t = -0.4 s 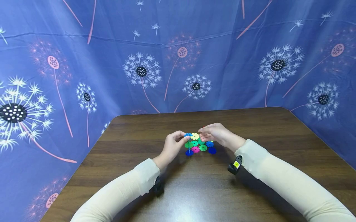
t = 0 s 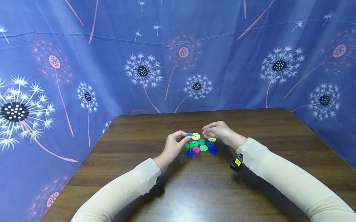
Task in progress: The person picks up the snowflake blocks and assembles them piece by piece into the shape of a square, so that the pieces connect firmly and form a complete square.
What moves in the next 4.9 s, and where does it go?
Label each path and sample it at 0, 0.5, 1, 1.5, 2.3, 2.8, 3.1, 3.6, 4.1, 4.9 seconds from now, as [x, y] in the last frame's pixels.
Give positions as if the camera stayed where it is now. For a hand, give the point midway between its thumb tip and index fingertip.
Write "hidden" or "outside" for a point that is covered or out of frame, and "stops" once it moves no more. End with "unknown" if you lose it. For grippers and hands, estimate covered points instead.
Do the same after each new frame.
dark green snowflake block: [201, 142] [201, 142] [201, 142] [201, 141] [200, 138] [200, 135] stops
left hand: [194, 138] [195, 138] [195, 138] [194, 138] [194, 138] [193, 138] [193, 138] [193, 138] [195, 136] [202, 137]
right hand: [207, 131] [205, 136] [206, 136] [205, 140] [204, 138] [205, 136] [206, 135] [206, 136] stops

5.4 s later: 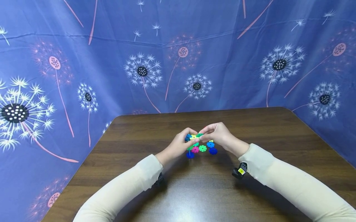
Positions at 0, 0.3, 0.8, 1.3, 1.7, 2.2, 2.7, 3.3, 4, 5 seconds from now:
light green snowflake block: [202, 148] [202, 148] [202, 148] [202, 148] [203, 148] [204, 146] [203, 140] [203, 137] stops
right hand: [203, 138] [204, 139] [204, 143] [204, 148] [204, 149] [206, 147] [206, 137] [205, 136] [206, 135] [210, 134]

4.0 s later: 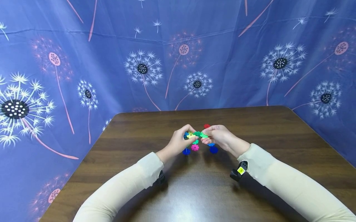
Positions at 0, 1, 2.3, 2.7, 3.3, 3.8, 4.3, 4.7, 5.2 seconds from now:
dark blue snowflake block: [214, 149] [214, 149] [214, 149] [213, 149] [214, 141] [212, 136] [211, 134] stops
right hand: [206, 134] [210, 132] [217, 147] [217, 150] [216, 143] [214, 138] [212, 136] stops

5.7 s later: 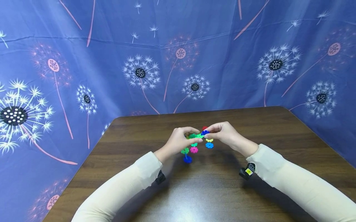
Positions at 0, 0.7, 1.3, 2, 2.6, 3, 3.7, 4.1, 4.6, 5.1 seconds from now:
chain of linked snowflake blocks: [186, 149] [187, 150] [197, 149] stops
dark blue snowflake block: [205, 133] [200, 132] [195, 135] [192, 138] stops
light green snowflake block: [211, 134] [211, 134] [211, 134] [211, 134] [210, 133] [210, 134] [203, 137] [199, 138] stops
left hand: [205, 137] [201, 135] [199, 139] [197, 143] stops
right hand: [207, 136] [210, 126] [217, 128] [216, 133] [215, 133] [214, 134] [207, 137] [204, 138] [201, 140] [200, 140]

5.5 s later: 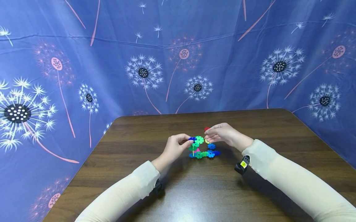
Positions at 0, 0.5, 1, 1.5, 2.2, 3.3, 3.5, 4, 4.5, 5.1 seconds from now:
light blue snowflake block: [211, 146] [211, 146] [211, 146] [212, 144] [209, 140] [207, 139] [206, 139] [206, 139] [205, 138] [203, 139]
left hand: [197, 142] [197, 142] [196, 142] [196, 142] [196, 142] [196, 142] [197, 142] [198, 142] [199, 139] [206, 141]
right hand: [209, 134] [213, 135] [214, 141] [215, 147] [212, 142] [209, 141] [209, 141] [208, 141] [207, 140] [205, 141]

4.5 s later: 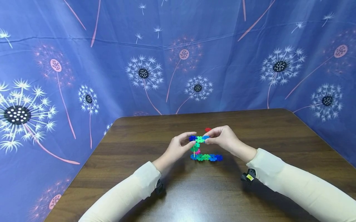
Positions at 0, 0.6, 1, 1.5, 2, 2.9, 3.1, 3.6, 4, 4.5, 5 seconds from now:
dark blue snowflake block: [192, 138] [190, 141] stops
light green snowflake block: [200, 139] [197, 142] [194, 142] stops
teal green snowflake block: hidden hidden hidden hidden hidden [198, 135] [200, 134] [207, 137] [208, 139] stops
left hand: [200, 139] [207, 142] [204, 142] stops
right hand: [208, 140] [206, 141] [211, 138] [214, 132] [203, 136] [203, 137] [204, 133] [210, 135] [211, 138] stops

